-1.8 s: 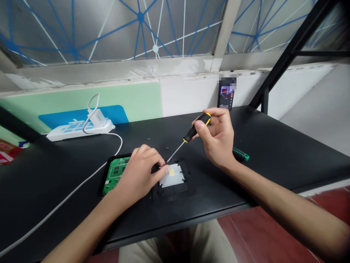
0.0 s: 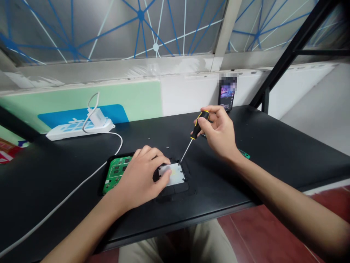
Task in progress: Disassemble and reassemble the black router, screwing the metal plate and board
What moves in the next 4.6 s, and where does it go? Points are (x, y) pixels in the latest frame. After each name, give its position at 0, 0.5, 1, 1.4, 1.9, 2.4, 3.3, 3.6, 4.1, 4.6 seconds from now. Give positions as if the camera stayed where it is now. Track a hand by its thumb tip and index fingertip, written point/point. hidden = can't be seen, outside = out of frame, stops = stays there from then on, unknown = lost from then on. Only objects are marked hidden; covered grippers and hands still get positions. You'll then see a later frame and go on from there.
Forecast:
black and yellow screwdriver: (195, 134) (194, 134) (192, 134) (189, 138) (185, 141) stops
left hand: (168, 169)/(170, 167) (171, 176)/(178, 169) (171, 177)/(179, 168) (172, 177)/(177, 168) (176, 190)/(176, 167) (174, 208)/(174, 164) (175, 201)/(175, 163) stops
right hand: (196, 119)/(203, 112) (195, 120)/(200, 114) (194, 123)/(198, 111) (194, 134)/(192, 116) (185, 138)/(184, 114) (181, 137)/(180, 116) (192, 130)/(183, 117) (182, 132)/(181, 112) (181, 129)/(180, 115) (184, 131)/(182, 114)

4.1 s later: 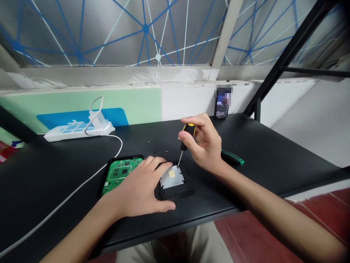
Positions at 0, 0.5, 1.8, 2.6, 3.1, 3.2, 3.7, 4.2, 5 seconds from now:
right hand: (182, 135)/(182, 121) (184, 137)/(184, 121) (196, 134)/(183, 121) (182, 138)/(184, 125) (181, 139)/(183, 123) (190, 135)/(183, 120) (186, 136)/(182, 121) (185, 140)/(181, 123) (186, 135)/(184, 121)

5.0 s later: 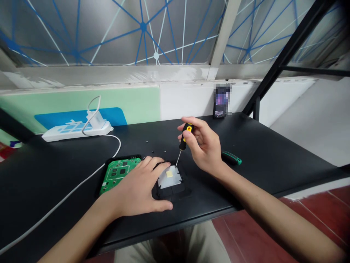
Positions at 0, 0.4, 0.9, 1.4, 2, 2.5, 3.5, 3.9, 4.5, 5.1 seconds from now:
black and yellow screwdriver: (183, 144) (187, 131) (168, 138) (188, 134) (198, 152) stops
left hand: (171, 205)/(171, 167) (170, 205)/(170, 166) (173, 207)/(171, 168) (172, 206)/(169, 166) (169, 202)/(167, 163) (170, 202)/(169, 164) (170, 200)/(180, 181) stops
right hand: (183, 135)/(181, 121) (192, 126)/(196, 112) (173, 137)/(177, 127) (195, 125)/(199, 119) (204, 141)/(206, 138) (203, 141)/(205, 138) (203, 140)/(205, 137) (207, 138)/(208, 134) stops

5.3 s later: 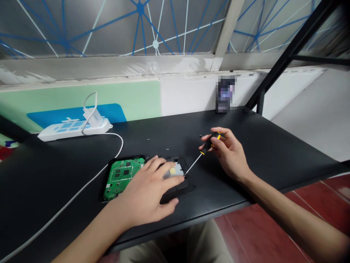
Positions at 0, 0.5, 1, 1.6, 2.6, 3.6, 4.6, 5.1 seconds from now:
black and yellow screwdriver: (205, 150) (202, 147) (191, 157) (190, 158) (193, 162) stops
left hand: (176, 198)/(184, 182) (175, 199)/(184, 181) (175, 198)/(183, 180) (175, 199)/(180, 173) (178, 201)/(173, 161) stops
right hand: (211, 137)/(212, 131) (210, 136)/(209, 126) (200, 155)/(192, 140) (202, 150)/(187, 133) (205, 155)/(190, 138) (200, 161)/(186, 141) (192, 168)/(190, 152) (195, 158)/(190, 144)

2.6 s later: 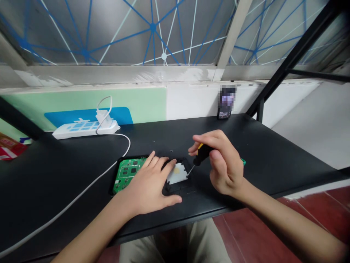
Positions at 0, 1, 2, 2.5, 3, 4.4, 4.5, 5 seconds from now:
right hand: (208, 153)/(196, 138) (204, 158)/(193, 140) (197, 165)/(196, 150) (200, 156)/(196, 144) (197, 156)/(193, 143) (195, 155)/(197, 146) (199, 155)/(198, 147) (197, 153)/(196, 143)

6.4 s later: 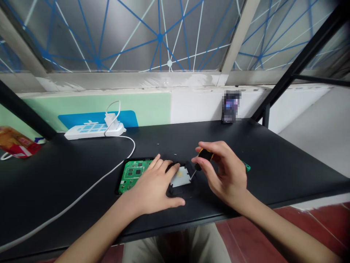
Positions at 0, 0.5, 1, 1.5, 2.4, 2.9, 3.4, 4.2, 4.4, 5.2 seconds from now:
black and yellow screwdriver: (199, 165) (200, 165) (200, 163) (196, 129) (183, 140) (190, 151) (188, 152) (188, 153) (188, 152) (191, 152)
left hand: (185, 203)/(182, 166) (185, 204)/(181, 166) (185, 204)/(181, 167) (189, 208)/(181, 166) (166, 167)/(167, 163) (181, 218)/(173, 174) (180, 212)/(174, 177) (176, 206)/(174, 183) stops
right hand: (200, 161)/(200, 145) (199, 159)/(200, 145) (199, 157)/(199, 143) (200, 119)/(206, 109) (185, 134)/(190, 125) (192, 138)/(193, 133) (189, 140)/(190, 135) (189, 140)/(191, 136) (189, 140)/(191, 135) (192, 139)/(195, 134)

